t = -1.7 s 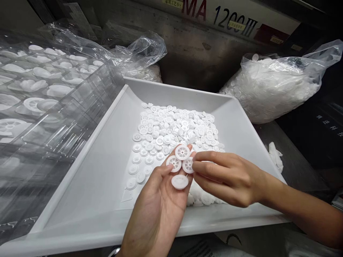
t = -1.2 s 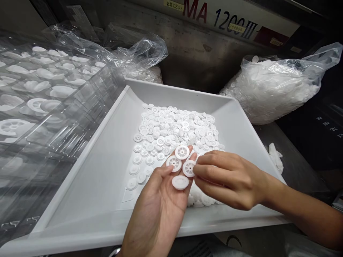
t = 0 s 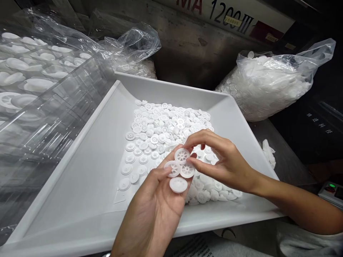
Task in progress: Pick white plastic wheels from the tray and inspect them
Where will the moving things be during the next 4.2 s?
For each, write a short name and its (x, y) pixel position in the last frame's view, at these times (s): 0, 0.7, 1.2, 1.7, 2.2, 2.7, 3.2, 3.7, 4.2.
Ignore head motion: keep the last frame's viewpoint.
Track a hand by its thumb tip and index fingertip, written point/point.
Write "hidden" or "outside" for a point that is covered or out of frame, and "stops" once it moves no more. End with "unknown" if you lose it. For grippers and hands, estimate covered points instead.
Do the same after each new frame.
handful of white plastic wheels: (180, 169) (182, 172) (177, 167) (177, 165) (175, 163) (175, 163) (175, 163) (178, 164) (177, 166)
left hand: (177, 162)/(179, 141) (176, 162)/(179, 143) (171, 160)/(176, 143) (169, 161)/(174, 153) (169, 162)/(175, 153) (165, 164)/(172, 156) (165, 162)/(173, 152) (167, 161)/(176, 155) (165, 158)/(179, 153)
right hand: (189, 163)/(185, 151) (187, 166)/(182, 144) (185, 188)/(185, 165) (189, 169)/(189, 151) (190, 168)/(188, 151) (190, 169)/(188, 150) (234, 177)/(253, 190) (193, 187)/(200, 193) (190, 191)/(192, 189)

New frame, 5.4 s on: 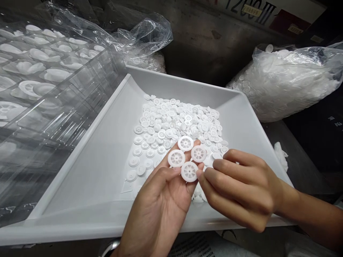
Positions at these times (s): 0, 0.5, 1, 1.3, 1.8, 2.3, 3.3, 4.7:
left hand: (185, 159)/(193, 139) (185, 164)/(187, 144) (182, 159)/(185, 135) (186, 161)/(185, 131) (185, 162)/(184, 133) (181, 158)/(198, 145) (181, 155)/(186, 138) (176, 159)/(179, 139)
right hand: (208, 193)/(227, 206) (213, 177)/(212, 181) (209, 181)/(201, 182) (214, 186)/(218, 196) (211, 185)/(211, 195) (211, 190)/(217, 199) (207, 190)/(217, 200) (208, 188)/(210, 194)

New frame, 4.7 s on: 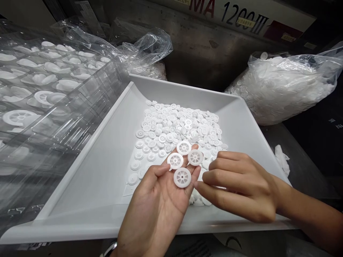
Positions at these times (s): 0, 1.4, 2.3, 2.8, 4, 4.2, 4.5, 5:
handful of white plastic wheels: (184, 161) (178, 158) (222, 156) (198, 171) (204, 181) (203, 182) (203, 180) (202, 177)
left hand: (175, 162)/(179, 143) (169, 159)/(175, 152) (223, 184)/(218, 145) (186, 176)/(166, 140) (211, 186)/(179, 146) (214, 186)/(181, 144) (198, 181)/(186, 144) (178, 206)/(188, 186)
right hand: (206, 189)/(209, 196) (195, 164)/(193, 147) (253, 159)/(231, 126) (237, 160)/(207, 127) (246, 168)/(212, 131) (243, 167)/(211, 131) (241, 166)/(214, 132) (237, 164)/(214, 143)

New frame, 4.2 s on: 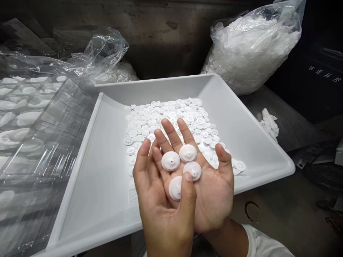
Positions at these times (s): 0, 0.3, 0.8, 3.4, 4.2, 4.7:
handful of white plastic wheels: (182, 168) (183, 167) (185, 164) (195, 167) (192, 184) (181, 171)
left hand: (191, 170)/(150, 141) (176, 169)/(154, 140) (164, 197)/(166, 177) (159, 149)/(155, 132) (201, 172)/(208, 164) unknown
right hand: (216, 143)/(179, 119) (215, 143)/(183, 119) (214, 141)/(189, 129) (212, 143)/(202, 141) (195, 144)/(177, 136) (196, 142)/(176, 135)

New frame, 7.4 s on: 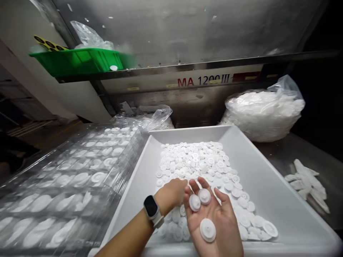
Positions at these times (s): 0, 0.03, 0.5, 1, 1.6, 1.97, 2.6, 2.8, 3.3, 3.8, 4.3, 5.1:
white spoked plastic wheel: hidden hidden hidden (183, 183) (187, 210) (182, 210) (187, 212) (187, 212) (188, 213) (192, 212) (208, 200) (214, 209)
right hand: (212, 183)/(201, 180) (212, 184)/(202, 180) (213, 186)/(203, 183) (217, 186)/(206, 179) (219, 186)/(205, 174) (220, 186)/(205, 174) (220, 185)/(205, 173) (220, 186)/(205, 173) (221, 186)/(206, 173) (221, 185)/(205, 173) (217, 184)/(200, 172) (226, 190)/(202, 166)

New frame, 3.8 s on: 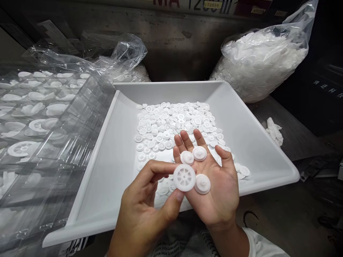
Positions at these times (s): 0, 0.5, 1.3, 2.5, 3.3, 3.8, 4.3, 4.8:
handful of white plastic wheels: (196, 166) (197, 168) (202, 169) (198, 165) (201, 163) (202, 164) (201, 163) (165, 182)
white spoked plastic wheel: (184, 177) (201, 160) (208, 168) (207, 166) (210, 166) (210, 166) (209, 165) hidden
left hand: (183, 182)/(182, 175) (189, 178)/(205, 164) (188, 180)/(198, 159) (144, 163)/(153, 153) (152, 164)/(158, 153) (205, 187)/(196, 154) (157, 161)/(160, 180) (149, 165)/(163, 146)
right hand: (217, 143)/(198, 131) (211, 143)/(190, 131) (224, 147)/(193, 124) (221, 144)/(195, 124) (226, 146)/(203, 123) (226, 146)/(205, 124) (225, 144)/(202, 123) (159, 190)/(158, 145)

